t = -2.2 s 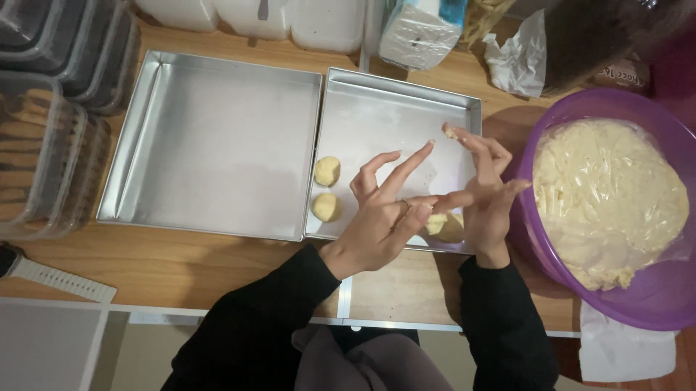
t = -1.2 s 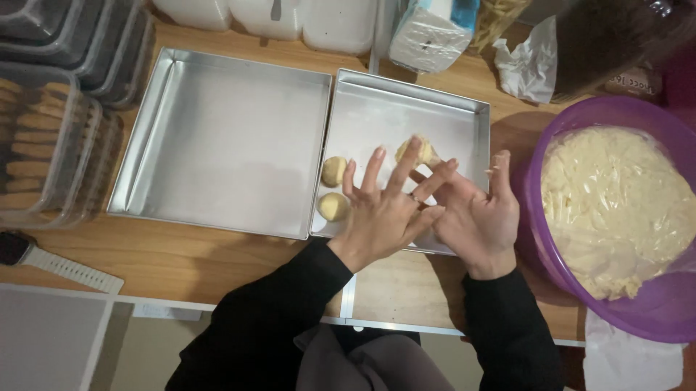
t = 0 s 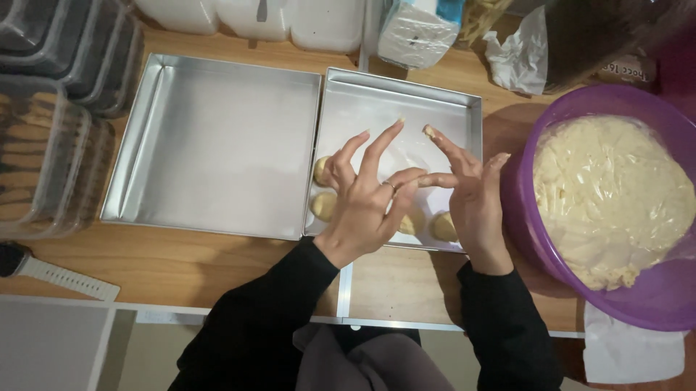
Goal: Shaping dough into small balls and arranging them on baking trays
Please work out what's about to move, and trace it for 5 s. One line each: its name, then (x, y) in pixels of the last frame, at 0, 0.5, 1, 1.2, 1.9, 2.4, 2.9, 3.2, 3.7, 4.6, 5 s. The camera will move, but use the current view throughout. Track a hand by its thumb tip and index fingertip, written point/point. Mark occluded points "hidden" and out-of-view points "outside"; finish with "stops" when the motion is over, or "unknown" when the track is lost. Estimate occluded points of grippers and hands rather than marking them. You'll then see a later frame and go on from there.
soft yellow dough piece: (405, 190) (417, 181) (383, 210) (368, 186) (397, 163) (410, 193) (407, 183) (389, 175) (417, 163) (422, 164) (425, 176)
left hand: (412, 186)/(423, 176) (401, 170)/(412, 179) (364, 138)/(412, 133) (357, 134)/(413, 137) (352, 133)/(398, 127) (428, 197)/(423, 184) (408, 184)/(414, 178) (394, 155)/(403, 155) (405, 140)/(425, 150) (416, 179)/(415, 150) (403, 171)/(405, 146)
right hand: (508, 159)/(419, 171) (503, 167)/(466, 119) (399, 193)/(431, 140) (410, 219)/(380, 190) (442, 218)/(411, 165) (480, 174)/(425, 137) (505, 163)/(451, 124) (495, 148)/(480, 138) (413, 175)/(434, 159) (420, 170)/(435, 163) (448, 179)/(458, 168)

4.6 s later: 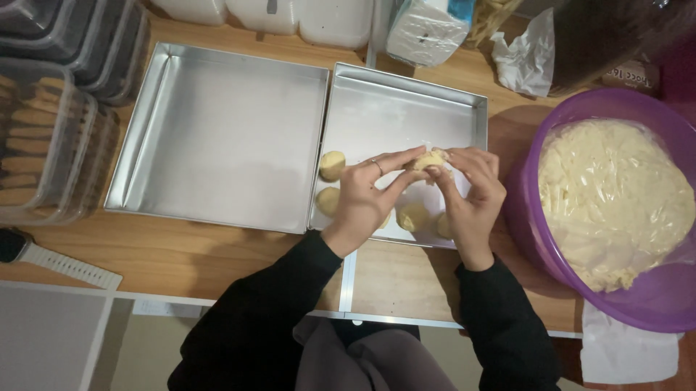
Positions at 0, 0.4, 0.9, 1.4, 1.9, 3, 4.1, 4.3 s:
soft yellow dough piece: (431, 161) (433, 172) (436, 245) (425, 247) (409, 181) (437, 181) (424, 229) (421, 220)
left hand: (425, 174)/(426, 146) (413, 166)/(416, 142) (419, 241)/(430, 244) (423, 245)/(451, 216) (410, 164)/(401, 146) (418, 167)/(421, 134) (424, 231)/(449, 200) (429, 224)/(439, 201)
right hand: (428, 167)/(443, 159) (455, 177)/(465, 166) (455, 248)/(446, 249) (422, 227)/(450, 177) (444, 188)/(448, 158) (462, 179)/(463, 170) (425, 242)/(431, 216) (421, 239)/(424, 193)

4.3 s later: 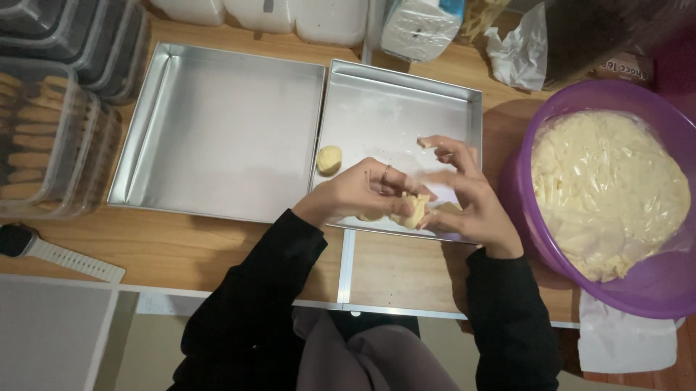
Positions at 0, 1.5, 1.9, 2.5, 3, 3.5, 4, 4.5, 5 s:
soft yellow dough piece: (413, 211) (423, 162) (426, 179) (419, 158) (423, 150) (419, 143) (428, 162) (409, 154) (401, 169)
left hand: (420, 213)/(431, 192) (400, 145)/(398, 140) (431, 194)/(434, 166) (397, 147)/(399, 135) (402, 158)/(403, 137) (405, 153)/(397, 105) (410, 179)/(419, 149) (410, 169)/(384, 100) (412, 182)/(415, 152)
right hand: (414, 230)/(415, 184) (439, 163)/(454, 154) (436, 162)/(446, 162) (437, 181)/(451, 157) (439, 159)/(456, 144) (452, 170)/(483, 124) (437, 180)/(467, 128) (424, 200)/(455, 131) (429, 196)/(440, 132)

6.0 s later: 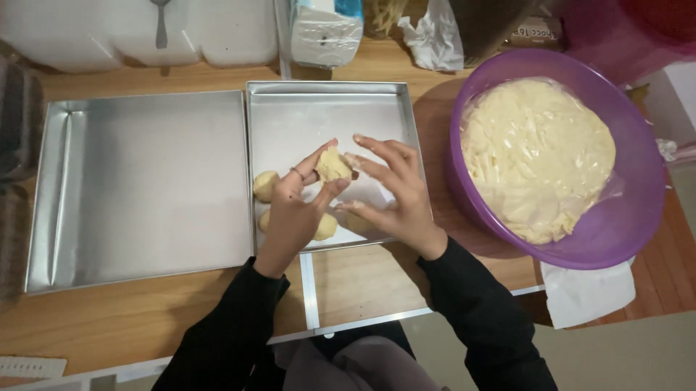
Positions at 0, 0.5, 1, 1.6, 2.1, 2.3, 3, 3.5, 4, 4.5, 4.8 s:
soft yellow dough piece: (333, 166) (356, 187) (359, 185) (304, 152) (263, 143) (260, 144) (266, 145) (276, 145) (274, 146) (293, 153) (290, 151)
left hand: (349, 181)/(335, 139) (372, 206)/(368, 172) (368, 211)/(357, 154) (296, 148)/(303, 141) (251, 132)/(257, 118) (251, 133)/(256, 119) (249, 137)/(259, 125) (259, 135)/(268, 128) (257, 138)/(267, 130) (284, 144)/(292, 138) (277, 140)/(291, 134)
right hand: (337, 204)/(349, 158) (351, 201)/(356, 172) (362, 184)/(364, 167) (343, 215)/(352, 144) (330, 232)/(312, 175) (329, 229)/(313, 167) (481, 190)/(552, 146) (599, 194)/(642, 153) (628, 192)/(682, 161) (647, 192)/(685, 158) (546, 208)/(554, 182)

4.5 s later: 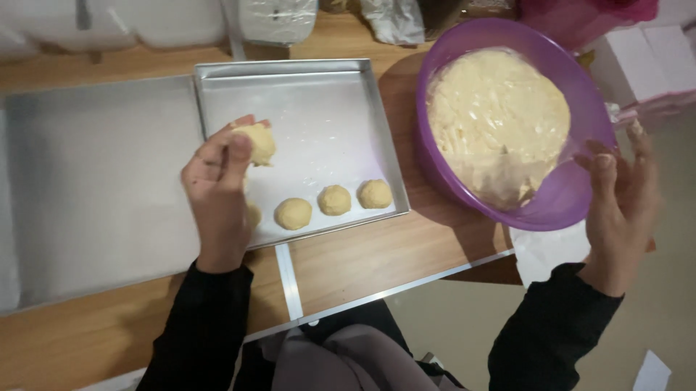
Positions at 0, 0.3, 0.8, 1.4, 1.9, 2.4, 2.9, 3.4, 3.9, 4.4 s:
soft yellow dough piece: (256, 143) (252, 141) (255, 141) (312, 163) (346, 176) (405, 194) (471, 191) (460, 180) (502, 175) (503, 172)
small pinch of dough: hidden hidden hidden hidden hidden hidden (522, 190) (527, 181) (572, 162) (572, 154)
left hand: (244, 135)/(253, 128) (236, 131)/(251, 123) (239, 128)/(249, 114) (305, 150)/(322, 143) (345, 194)/(343, 151) (414, 210)/(415, 178) (471, 207)/(475, 174) (468, 200)/(460, 164) (506, 196)/(505, 153) (484, 177)/(497, 159)
right hand: (603, 157)/(634, 122) (514, 180)/(521, 154) (382, 215)/(393, 176) (351, 204)/(370, 174) (360, 185)/(368, 178) (409, 216)/(421, 179) (505, 197)/(532, 204) (542, 183)/(542, 178) (616, 139)/(618, 133) (555, 167)/(567, 137)

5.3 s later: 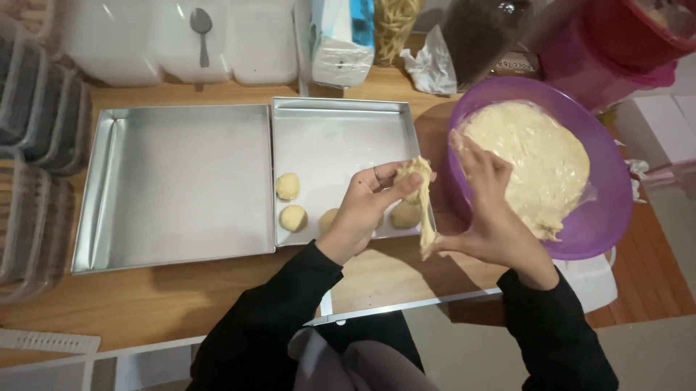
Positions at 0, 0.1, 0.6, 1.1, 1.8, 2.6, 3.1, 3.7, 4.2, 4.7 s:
soft yellow dough piece: (420, 190) (409, 182) (397, 192) (370, 178) (375, 175) (373, 174) (365, 153) (394, 225) (380, 214) (361, 175)
left hand: (420, 180)/(425, 170) (405, 171)/(415, 159) (403, 202)/(412, 187) (381, 190)/(385, 175) (367, 181)/(383, 168) (357, 172)/(325, 116) (372, 192)/(350, 141) (367, 210)/(368, 152) (376, 214)/(386, 192) (346, 164)/(340, 159)
right hand: (420, 259)/(454, 141) (417, 266)/(435, 145) (403, 198)/(435, 99) (429, 219)/(411, 113) (380, 186)/(380, 172) (397, 178)/(405, 166) (389, 158)/(397, 149) (418, 214)/(412, 215) (371, 197)/(386, 147) (385, 154)/(365, 162)

